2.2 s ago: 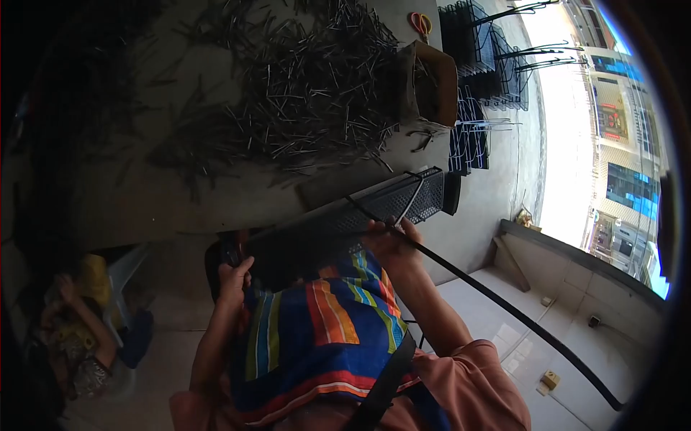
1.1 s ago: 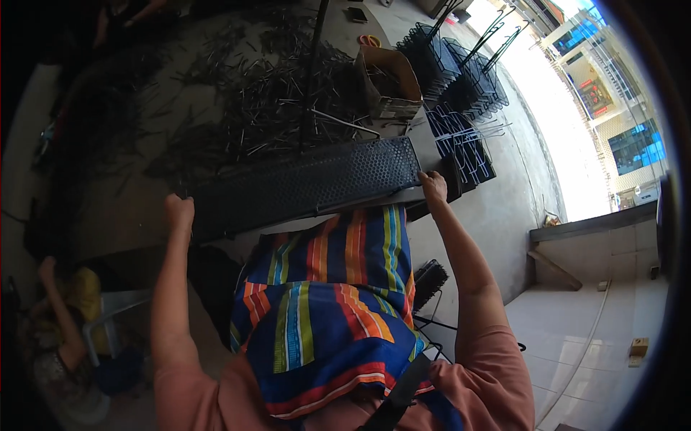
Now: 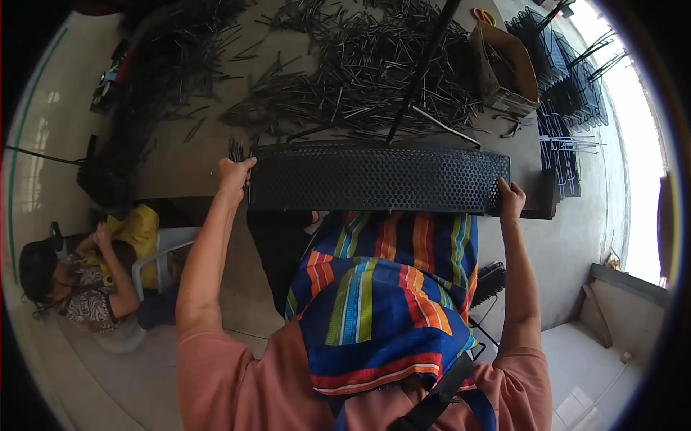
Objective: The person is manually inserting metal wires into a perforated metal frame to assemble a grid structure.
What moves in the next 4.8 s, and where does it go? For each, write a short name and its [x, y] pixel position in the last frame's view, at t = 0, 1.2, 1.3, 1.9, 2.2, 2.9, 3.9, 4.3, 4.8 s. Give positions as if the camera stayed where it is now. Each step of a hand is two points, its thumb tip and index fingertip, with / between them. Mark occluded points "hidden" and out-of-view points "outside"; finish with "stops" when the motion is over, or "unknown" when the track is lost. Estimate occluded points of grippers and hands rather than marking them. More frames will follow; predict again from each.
black perforated metal frame with hook rod: [380, 179] [406, 167] stops
bundle of short dark wires: [236, 153] [275, 184] [276, 178] [314, 202] [324, 204] [323, 235] [294, 202] [287, 202] [287, 197]
left hand: [253, 159]/[245, 164] [284, 191]/[283, 194] [286, 187]/[284, 190] [324, 202]/[330, 201] [341, 203]/[345, 200] [334, 247]/[339, 246] [305, 206]/[307, 198] [302, 203]/[304, 195] [304, 195]/[306, 189]
right hand: [501, 178]/[500, 186] [524, 162]/[524, 173] [524, 163]/[524, 172] [356, 195]/[355, 191] [342, 191]/[344, 193] [313, 141]/[309, 137] [298, 149]/[295, 142] [292, 143]/[292, 138] [312, 159]/[313, 156]

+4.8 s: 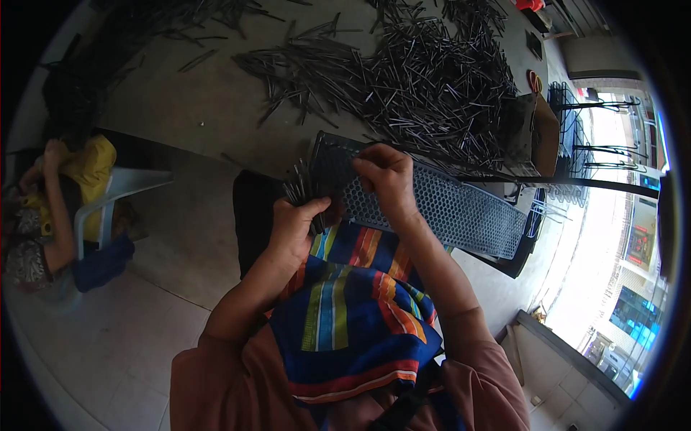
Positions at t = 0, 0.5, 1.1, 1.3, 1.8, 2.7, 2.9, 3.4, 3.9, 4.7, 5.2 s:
bundle of short dark wires: [307, 194] [309, 195] [313, 196] [312, 196] [312, 196] [311, 196] [320, 194] [318, 192] [321, 191] [327, 185] [327, 189]
left hand: [329, 200]/[332, 192] [328, 199]/[331, 193] [333, 201]/[334, 195] [331, 200]/[334, 194] [332, 198]/[332, 192] [334, 196]/[334, 188] [342, 198]/[344, 189] [334, 195]/[337, 190] [341, 194]/[343, 189] [343, 189]/[345, 182] [346, 193]/[348, 188]
right hand: [354, 164]/[355, 160] [366, 146]/[367, 139] [369, 149]/[369, 140] [368, 153]/[368, 144] [356, 145]/[356, 135] [355, 164]/[357, 156] [351, 179]/[352, 179] [376, 150]/[379, 145] [365, 155]/[368, 148] [387, 163]/[389, 159] [393, 156]/[395, 149]

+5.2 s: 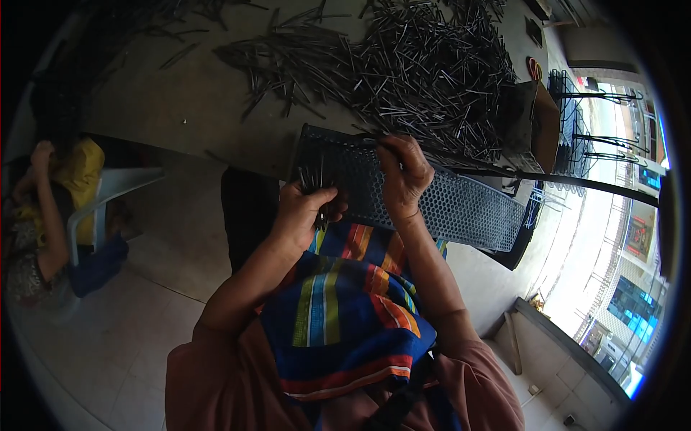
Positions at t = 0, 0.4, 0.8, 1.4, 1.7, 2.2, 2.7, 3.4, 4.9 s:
bundle of short dark wires: [314, 185] [317, 187] [318, 182] [334, 185] [331, 180] [327, 183] [328, 184] [324, 184] [348, 187]
left hand: [334, 189]/[336, 183] [339, 191]/[340, 185] [338, 186]/[339, 178] [357, 194]/[361, 182] [348, 188]/[354, 180] [340, 189]/[348, 186] [341, 189]/[346, 184] [340, 185]/[340, 179] [352, 196]/[359, 188]
right hand: [383, 149]/[385, 142] [370, 152]/[374, 143] [366, 148]/[365, 139] [360, 184]/[359, 182] [393, 167]/[395, 163] [395, 154]/[400, 150] [385, 153]/[390, 147] [384, 154]/[386, 145] [376, 198]/[376, 185]

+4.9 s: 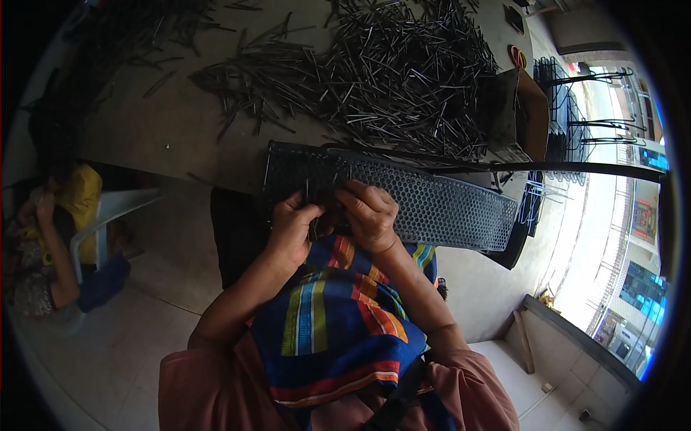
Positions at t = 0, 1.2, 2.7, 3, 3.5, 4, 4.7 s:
black perforated metal frame with hook rod: [404, 197] [404, 197] [442, 214] [434, 198] [437, 208] [430, 217] [380, 196]
bundle of short dark wires: [317, 197] [334, 194] [327, 159] outside [417, 69] [421, 71] [325, 214]
left hand: [322, 206]/[328, 198] [340, 201]/[343, 200] [337, 174]/[344, 164] outside [429, 78]/[424, 78] [429, 80]/[432, 81] [332, 222]/[337, 216]
right hand: [346, 206]/[342, 193] [354, 223]/[355, 211] [395, 184]/[393, 180] [396, 186]/[392, 186] [396, 186]/[393, 190] [391, 189]/[387, 194] [383, 171]/[380, 166]

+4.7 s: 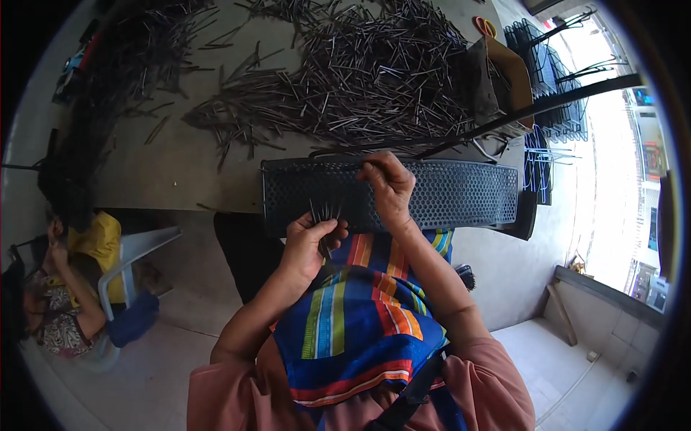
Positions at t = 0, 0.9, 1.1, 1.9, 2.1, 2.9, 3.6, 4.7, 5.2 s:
bundle of short dark wires: [324, 217] [320, 211] [321, 209] [326, 203] [326, 201] [327, 196] [336, 198] [344, 202] [354, 199]
left hand: [332, 222]/[336, 217] [328, 216]/[330, 209] [329, 213]/[332, 207] [334, 209]/[336, 202] [335, 207]/[335, 202] [337, 201]/[342, 200] [340, 204]/[344, 201] [345, 207]/[356, 201] [353, 203]/[362, 198]
right hand: [369, 165]/[365, 161] [343, 168]/[346, 160] [351, 179]/[355, 176] [371, 161]/[371, 155] [362, 168]/[363, 161] [372, 176]/[372, 177] [369, 165]/[372, 154] [391, 164]/[396, 156] [384, 166]/[384, 157]

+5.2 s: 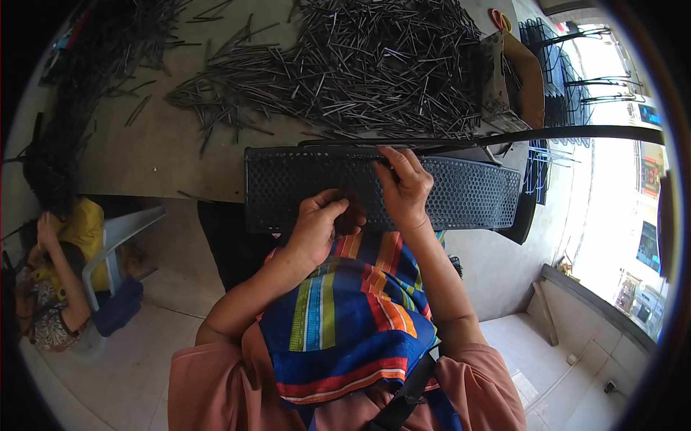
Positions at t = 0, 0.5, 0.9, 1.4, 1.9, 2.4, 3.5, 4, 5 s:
black perforated metal frame with hook rod: [377, 189] [377, 189] [377, 189] [377, 189] [377, 189] [377, 189] [399, 189] [413, 179] [437, 187]
bundle of short dark wires: [345, 195] [357, 187] [366, 189] [346, 184] [347, 182] [384, 202] hidden hidden hidden
handful of short dark wires: hidden hidden hidden hidden hidden hidden [334, 25] [341, 12] [325, 45]
left hand: [345, 200]/[354, 195] [355, 201]/[365, 199] [362, 200]/[373, 208] [350, 194]/[361, 196] [351, 197]/[362, 198] [381, 212]/[387, 205] [344, 54]/[320, 17] [355, 44]/[332, 9] [336, 61]/[326, 50]
right hand: [381, 162]/[383, 152] [361, 193]/[366, 193] [369, 190]/[373, 195] [404, 162]/[408, 157] [396, 159]/[401, 152] [393, 185]/[393, 181] [393, 187]/[409, 164] [391, 191]/[400, 175] [385, 182]/[394, 167]

